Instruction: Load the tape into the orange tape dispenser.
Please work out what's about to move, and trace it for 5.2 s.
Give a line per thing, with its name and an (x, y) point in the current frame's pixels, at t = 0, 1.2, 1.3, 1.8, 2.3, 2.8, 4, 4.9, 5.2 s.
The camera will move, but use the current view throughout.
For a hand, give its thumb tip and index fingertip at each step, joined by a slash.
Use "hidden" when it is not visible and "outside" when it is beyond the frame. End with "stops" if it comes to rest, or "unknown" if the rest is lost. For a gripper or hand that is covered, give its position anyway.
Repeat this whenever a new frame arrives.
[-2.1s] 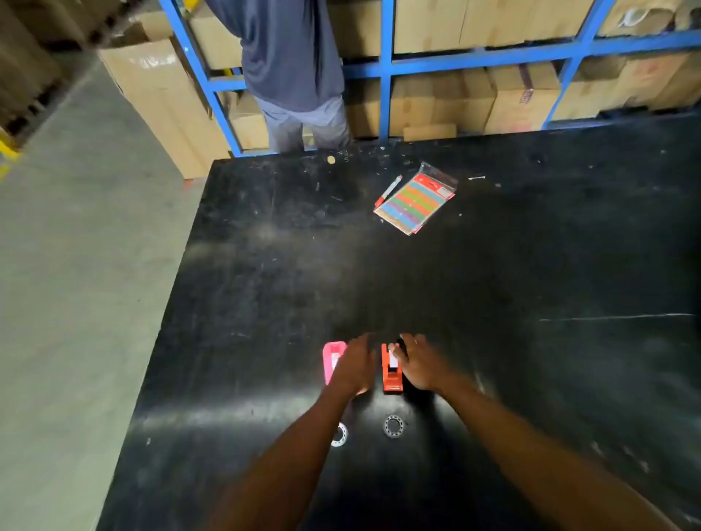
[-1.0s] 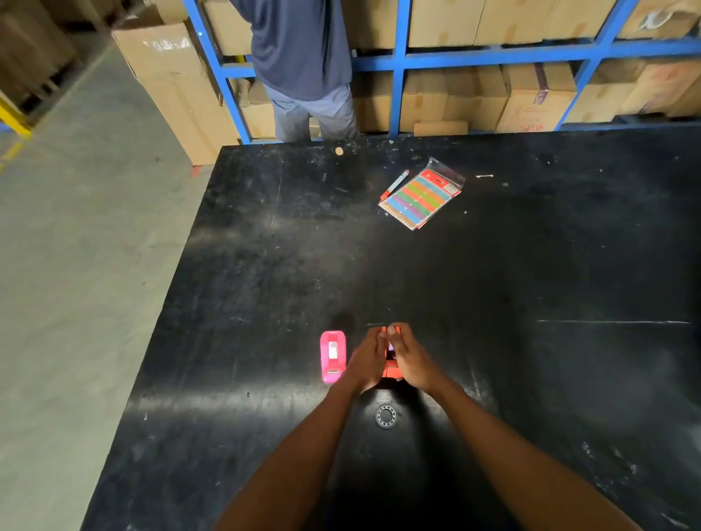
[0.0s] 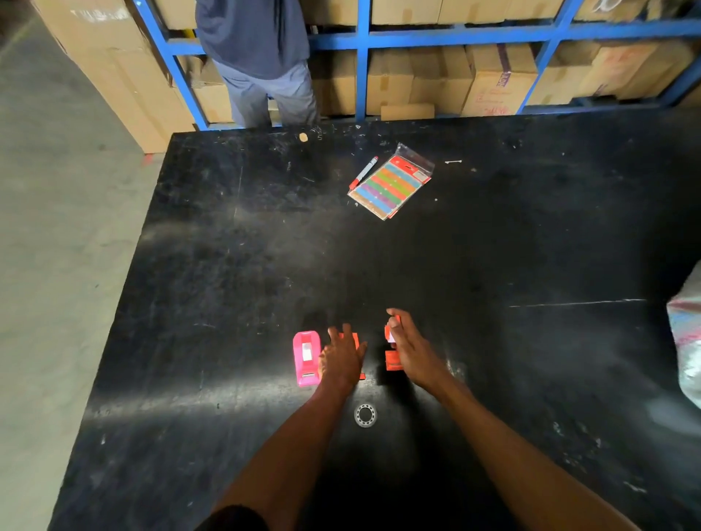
orange tape dispenser body: (393, 349) (423, 361) (424, 365) (417, 369) (396, 380) (399, 382) (392, 358) (390, 363) (384, 366)
orange dispenser side panel: (357, 353) (348, 364) (348, 364) (348, 364) (348, 364) (348, 364) (357, 345) (373, 365) (366, 375)
small white tape roll: (390, 334) (387, 362) (389, 371) (397, 393) stops
small clear tape roll: (366, 415) (366, 415) (366, 415) (366, 415) (366, 415) (381, 366) (389, 344) (386, 345) (382, 344)
left hand: (364, 341)/(346, 327) (389, 366)/(385, 356) (392, 373)/(388, 361) (401, 398)/(397, 383) (379, 431)/(368, 396) (382, 382)/(377, 361) (361, 348)/(347, 325) (380, 346)/(379, 327) (373, 351)/(372, 332)
right hand: (393, 318)/(384, 311) (431, 333)/(424, 322) (433, 335)/(425, 324) (423, 341)/(417, 326) (399, 355)/(395, 336) (405, 356)/(393, 347) (399, 335)/(387, 323) (398, 340)/(386, 332) (393, 342)/(378, 332)

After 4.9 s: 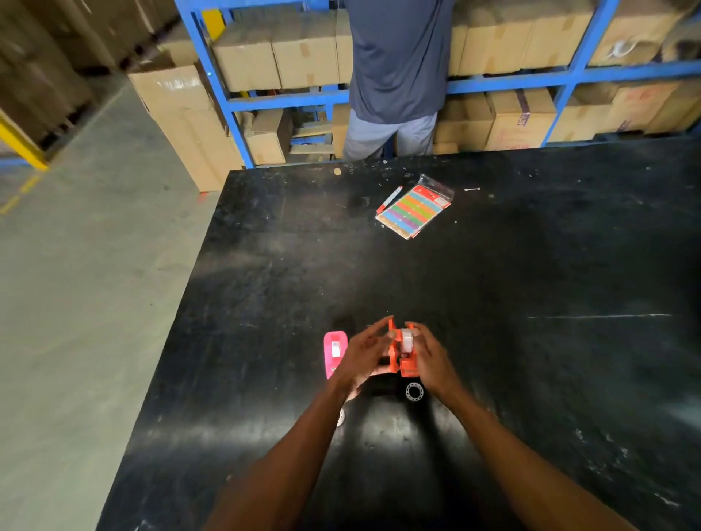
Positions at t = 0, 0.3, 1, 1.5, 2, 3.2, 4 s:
orange tape dispenser body: (409, 354) (403, 352) (393, 351) (371, 348) (372, 344) (375, 333) (387, 349)
orange dispenser side panel: (392, 345) (386, 350) (383, 351) (362, 347) (362, 343) (367, 332) (380, 345)
small clear tape roll: (406, 340) (402, 339) (393, 338) (369, 334) (371, 330) (374, 320) (387, 340)
left hand: (399, 333)/(398, 319) (392, 335)/(392, 320) (382, 334)/(385, 319) (358, 337)/(382, 346) (359, 330)/(381, 344) (362, 322)/(387, 334) (384, 347)/(381, 339)
right hand: (416, 332)/(405, 327) (411, 332)/(398, 324) (402, 328)/(387, 324) (383, 323)/(376, 311) (372, 318)/(372, 316) (399, 333)/(394, 321) (386, 342)/(380, 341)

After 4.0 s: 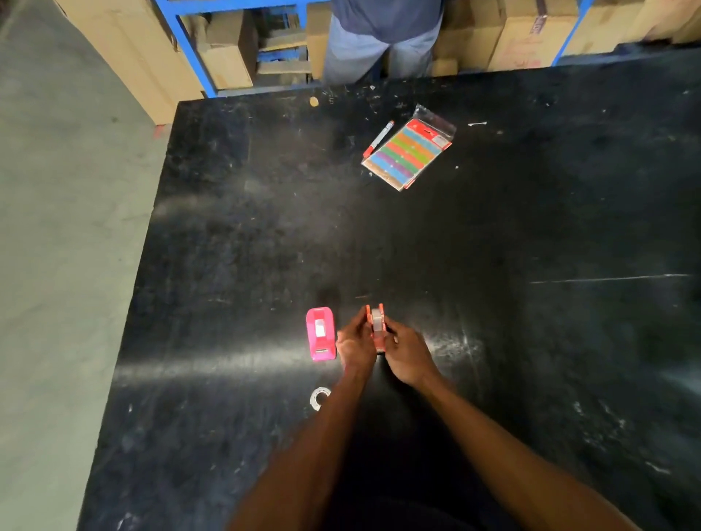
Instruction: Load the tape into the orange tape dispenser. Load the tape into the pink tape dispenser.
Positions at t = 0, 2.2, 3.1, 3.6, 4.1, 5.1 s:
small white tape roll: (320, 327) (320, 327) (309, 331) (325, 359) (333, 372) (348, 395)
small clear tape roll: (321, 399) (321, 399) (321, 399) (321, 399) (321, 399) (315, 370)
small tape spool hub: hidden hidden (308, 333) (304, 361) (284, 363) (299, 376)
left hand: (375, 327)/(371, 315) (317, 339)/(318, 313) (302, 342)/(303, 330) (305, 369)/(304, 358) (289, 368)/(287, 358) (300, 381)/(304, 369)
right hand: (377, 325)/(371, 322) (323, 339)/(321, 320) (307, 342)/(305, 325) (326, 377)/(327, 359) (313, 419)/(322, 380) (306, 391)/(305, 366)

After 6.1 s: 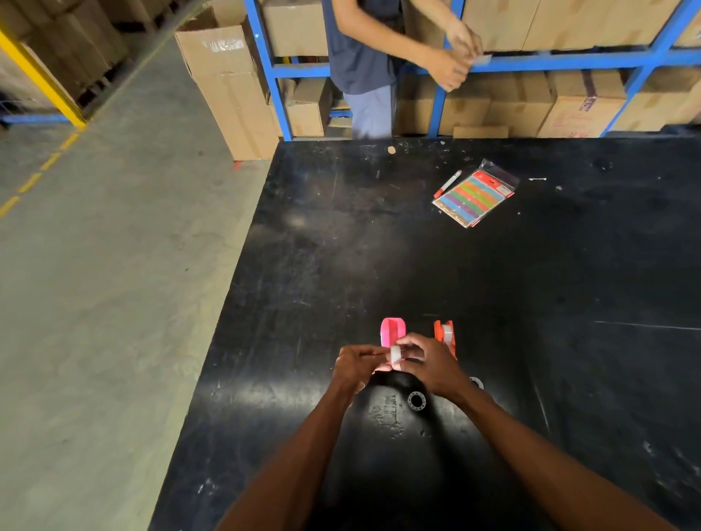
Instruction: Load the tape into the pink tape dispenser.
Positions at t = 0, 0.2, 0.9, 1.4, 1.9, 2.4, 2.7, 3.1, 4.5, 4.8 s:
small clear tape roll: (395, 356) (397, 349) (395, 336) stops
left hand: (392, 360)/(390, 356) (389, 353)/(389, 349) (383, 344)/(386, 319) (384, 345)/(387, 319) (383, 344)/(387, 316) (384, 347)/(385, 319) (382, 347)/(385, 319) (384, 345)/(386, 317) (417, 385)/(418, 372) (423, 412)/(428, 399)
right hand: (396, 369)/(395, 350) (398, 360)/(396, 343) (392, 339)/(393, 325) (394, 336)/(393, 326) (398, 322)/(396, 326) (401, 359)/(401, 357) (400, 369)/(403, 369) (401, 366)/(398, 362) (470, 397)/(474, 388) (470, 396)/(468, 381)

